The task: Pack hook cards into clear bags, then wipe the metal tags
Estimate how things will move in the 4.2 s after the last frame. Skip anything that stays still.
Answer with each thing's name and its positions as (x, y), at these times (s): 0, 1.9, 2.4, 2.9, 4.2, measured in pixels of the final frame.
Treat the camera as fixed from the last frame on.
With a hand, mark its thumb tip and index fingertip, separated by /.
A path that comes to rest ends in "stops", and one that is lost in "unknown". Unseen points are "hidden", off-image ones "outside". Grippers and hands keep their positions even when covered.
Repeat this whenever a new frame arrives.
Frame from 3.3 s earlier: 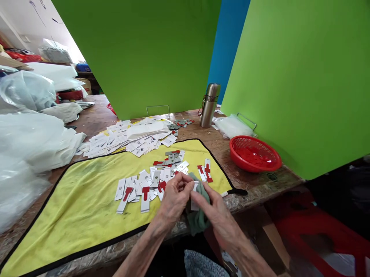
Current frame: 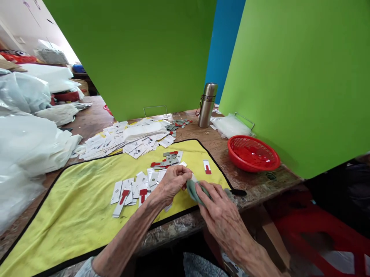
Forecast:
green wiping cloth: (195, 192) (226, 215) (193, 186) (199, 204) (210, 143)
metal tag with red tab: (207, 167) (205, 171) (187, 176) (174, 175) hidden
left hand: (194, 175)/(191, 177) (202, 164)/(207, 162) (186, 167)/(185, 167) (175, 164)/(173, 168) (135, 190)/(137, 178)
right hand: (204, 199)/(194, 185) (227, 205)/(220, 192) (202, 193)/(193, 186) (183, 184)/(183, 190) (156, 202)/(150, 174)

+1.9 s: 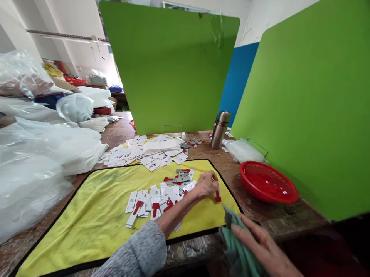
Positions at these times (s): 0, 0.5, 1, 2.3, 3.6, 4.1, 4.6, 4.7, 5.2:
green wiping cloth: (238, 246) (205, 207) (212, 226) (228, 160) stops
metal tag with red tab: (217, 192) (202, 194) (191, 191) hidden hidden hidden hidden hidden hidden
pile of metal tags with red tabs: (159, 199) (159, 199) (159, 199) (160, 200) (157, 193) (162, 188) (163, 185) (163, 184) (166, 182)
left hand: (214, 184)/(219, 184) (199, 185)/(198, 185) (189, 181)/(187, 184) (150, 201)/(152, 190) (130, 189)/(133, 181) (135, 194)/(138, 188) (151, 207)/(152, 193) (162, 229)/(164, 214) (168, 260)/(168, 228)
right hand: (240, 233)/(232, 218) (215, 216)/(205, 207) (197, 201)/(196, 209) (167, 217)/(164, 188) (147, 198)/(147, 181) (146, 192)/(145, 184) (176, 207)/(171, 194) (176, 200)/(172, 191) (160, 207)/(156, 187)

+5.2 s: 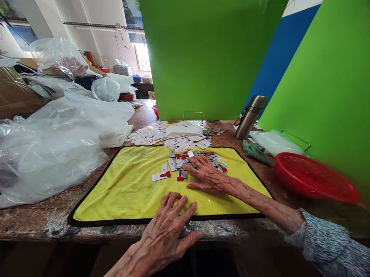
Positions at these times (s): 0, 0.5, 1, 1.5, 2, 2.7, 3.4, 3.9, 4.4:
stack of white and yellow cards: hidden hidden hidden hidden hidden (144, 133) (145, 133) (152, 127) hidden
left hand: (198, 235)/(196, 206) (198, 236)/(197, 206) (198, 235)/(196, 206) (195, 231)/(196, 207) (194, 232)/(196, 206) (151, 141)/(146, 135) (151, 141)/(153, 134) (153, 120)/(152, 119) unknown
right hand: (187, 186)/(182, 167) (173, 172)/(173, 161) (177, 177)/(174, 161) (202, 177)/(198, 159) (206, 177)/(201, 161) (190, 159)/(184, 157) (190, 165)/(183, 158) (190, 165)/(183, 157) (182, 141)/(181, 139)

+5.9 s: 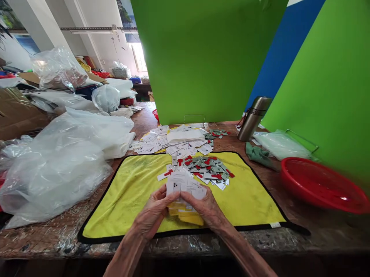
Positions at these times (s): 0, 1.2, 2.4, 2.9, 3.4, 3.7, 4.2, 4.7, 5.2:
stack of white and yellow cards: (185, 196) (173, 198) (183, 206) (180, 208) (173, 209) (166, 210) (158, 211) (158, 216) (154, 227)
white and yellow hook card: hidden hidden hidden (201, 204) (205, 205) (207, 206) (211, 208) stops
white and yellow hook card: hidden hidden hidden hidden hidden (182, 213) (181, 205) (190, 218) (190, 218)
left hand: (182, 194)/(182, 184) (169, 198)/(167, 186) (186, 203)/(179, 192) (187, 204)/(178, 192) (179, 205)/(171, 192) (172, 206)/(164, 194) (164, 208)/(158, 196) (163, 213)/(159, 197) (157, 218)/(156, 202)
right hand: (180, 192)/(178, 185) (237, 149)/(245, 153) (240, 201)/(243, 201) (204, 193)/(206, 196) (195, 202)/(197, 196) (188, 199)/(191, 199) (187, 189)/(193, 197) (163, 194)/(169, 190) (162, 189)/(166, 193)

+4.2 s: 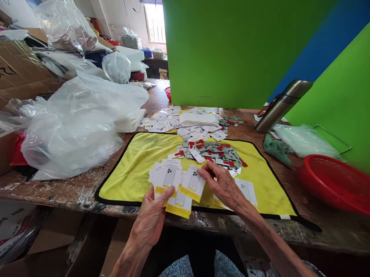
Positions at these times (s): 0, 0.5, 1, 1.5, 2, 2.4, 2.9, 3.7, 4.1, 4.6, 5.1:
stack of white and yellow cards: (169, 185) (169, 190) (165, 198) (149, 199) (135, 207) (130, 196) (120, 192) (111, 186) (125, 176) (129, 169) (133, 162)
white and yellow hook card: (193, 183) (203, 194) stops
white and yellow hook card: hidden hidden (169, 176) (182, 185) stops
white and yellow hook card: hidden hidden hidden hidden (160, 177) (164, 185) stops
white and yellow hook card: hidden hidden hidden hidden hidden hidden hidden hidden (146, 168) (168, 151) hidden
left hand: (177, 184)/(169, 172) (176, 188)/(169, 173) (170, 191)/(167, 177) (153, 194)/(151, 183) (138, 198)/(135, 187) (132, 190)/(132, 179) (125, 185)/(125, 175) (114, 180)/(114, 169) (129, 169)/(128, 160) (133, 163)/(131, 155) (139, 158)/(137, 152)
right hand: (199, 170)/(204, 178) (176, 171)/(181, 168) (175, 166)/(178, 170) (178, 171)/(180, 171) (166, 168)/(172, 174) (147, 180)/(153, 178) (140, 172)/(142, 173) (132, 173)/(137, 171) (145, 155)/(149, 161) (168, 142)/(172, 145) (149, 150)/(154, 153)

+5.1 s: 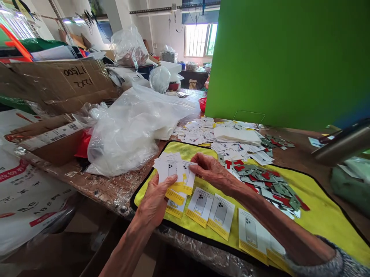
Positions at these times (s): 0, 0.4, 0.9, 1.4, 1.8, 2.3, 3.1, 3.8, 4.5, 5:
green wiping cloth: (350, 187) (350, 187) (350, 187) (350, 187) (350, 187) (350, 187) (350, 187) (350, 187) outside outside
stack of white and yellow cards: (172, 175) (171, 178) (161, 176) (161, 176) (199, 189) (265, 221) (275, 215) (282, 221) (285, 233) (282, 228)
white and yellow hook card: (186, 178) (186, 183) (180, 178) (185, 166) (185, 166) (185, 166) hidden hidden hidden hidden
white and yellow hook card: hidden hidden hidden hidden (216, 185) (338, 215) (339, 220) stops
left hand: (180, 174)/(175, 164) (177, 174)/(173, 165) (163, 172)/(161, 162) (163, 174)/(160, 163) (205, 186)/(197, 172) (269, 215)/(257, 195) (291, 217)/(275, 197) (293, 219)/(277, 201) (290, 216)/(275, 207) (284, 212)/(273, 202)
right hand: (189, 165)/(193, 170) (188, 164)/(191, 171) (186, 161)/(188, 166) (188, 158)/(187, 157) (222, 170)/(224, 176) (341, 200)/(344, 207) (322, 235)/(306, 218) (315, 219)/(302, 218) (351, 183)/(349, 186) (339, 170)/(334, 175)

